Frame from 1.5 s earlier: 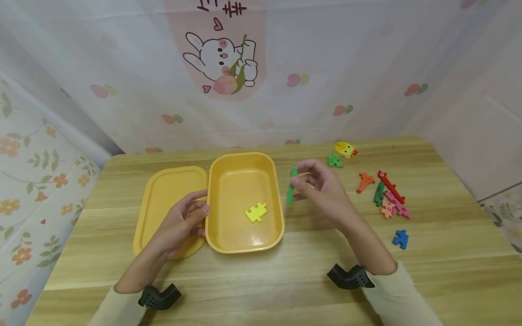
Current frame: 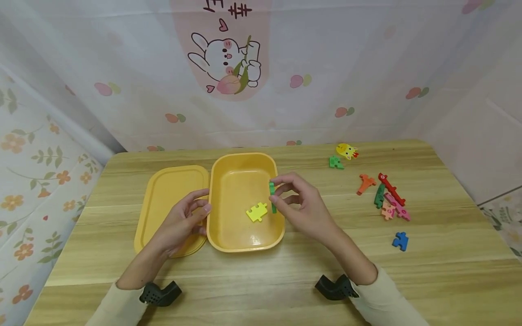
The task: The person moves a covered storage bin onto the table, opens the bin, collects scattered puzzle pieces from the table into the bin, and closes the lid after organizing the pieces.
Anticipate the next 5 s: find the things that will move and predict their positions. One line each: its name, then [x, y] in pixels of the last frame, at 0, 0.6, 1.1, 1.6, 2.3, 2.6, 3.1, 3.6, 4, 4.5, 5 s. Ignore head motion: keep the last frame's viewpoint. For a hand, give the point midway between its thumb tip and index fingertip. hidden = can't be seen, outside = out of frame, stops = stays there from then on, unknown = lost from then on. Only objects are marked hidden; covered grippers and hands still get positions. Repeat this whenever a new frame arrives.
long green puzzle piece: [272, 197] [267, 197] [269, 200] [260, 218] stops
right hand: [273, 192] [267, 199] [264, 201] [268, 201] [278, 197] [288, 190] [310, 178] [320, 175] [333, 175] [350, 176] [356, 182]

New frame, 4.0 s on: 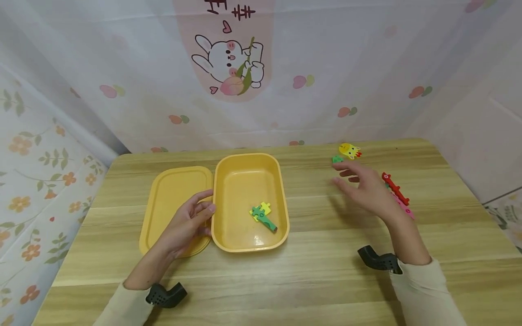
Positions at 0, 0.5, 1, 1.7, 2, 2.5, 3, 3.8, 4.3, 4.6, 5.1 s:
orange puzzle piece: [370, 182] [370, 182] [370, 182] [367, 186] [367, 187] [367, 188] [365, 186] [362, 182] [361, 178] [359, 177] [357, 174]
right hand: [337, 174] [353, 176] [359, 181] [364, 188] [362, 188] [362, 186] [360, 185] [356, 179] [354, 176] [353, 176] [351, 172]

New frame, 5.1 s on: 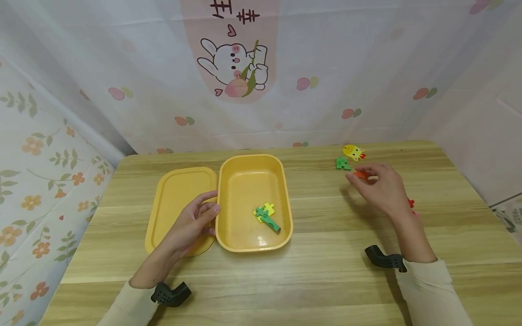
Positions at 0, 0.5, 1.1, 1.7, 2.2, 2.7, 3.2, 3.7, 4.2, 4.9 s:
orange puzzle piece: [360, 175] [356, 173] [350, 172] [346, 169] [337, 170] [324, 173] [316, 178] [307, 182] [301, 185] [292, 192]
right hand: [355, 173] [352, 172] [348, 170] [345, 169] [339, 171] [325, 175] [317, 178] [308, 183] [300, 187] [289, 195]

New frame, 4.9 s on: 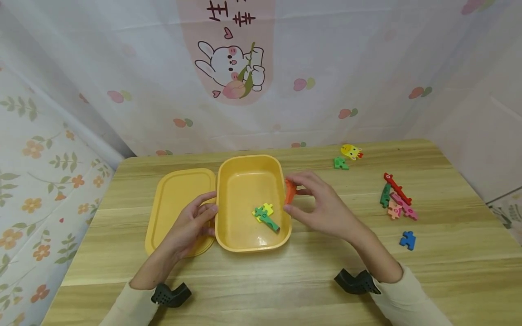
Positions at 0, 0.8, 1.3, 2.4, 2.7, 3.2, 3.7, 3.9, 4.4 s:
orange puzzle piece: [290, 192] [282, 202] [270, 206] stops
right hand: [287, 194] [278, 204] [282, 198] [336, 168] [364, 166] [395, 169] [404, 177] [406, 179] [402, 185]

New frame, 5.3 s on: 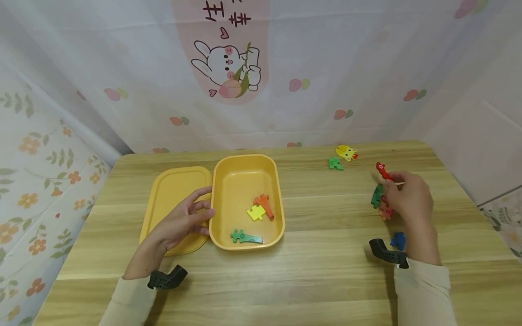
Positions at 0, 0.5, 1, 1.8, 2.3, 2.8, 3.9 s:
long red puzzle piece: [386, 175] [374, 166] [370, 163] [354, 167] [343, 168] [335, 170] [303, 177]
right hand: [392, 179] [378, 170] [373, 168] [356, 168] [345, 170] [338, 174] [306, 180]

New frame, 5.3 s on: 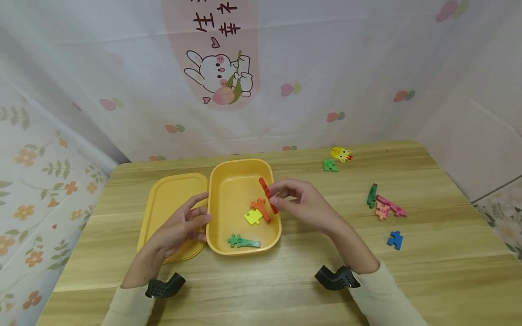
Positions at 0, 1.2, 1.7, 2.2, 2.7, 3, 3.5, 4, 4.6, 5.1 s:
long red puzzle piece: [268, 195] [234, 211] stops
right hand: [271, 198] [268, 202] [292, 180] [316, 162] [333, 148] [343, 144] [343, 147] [343, 151] [342, 150] [348, 148]

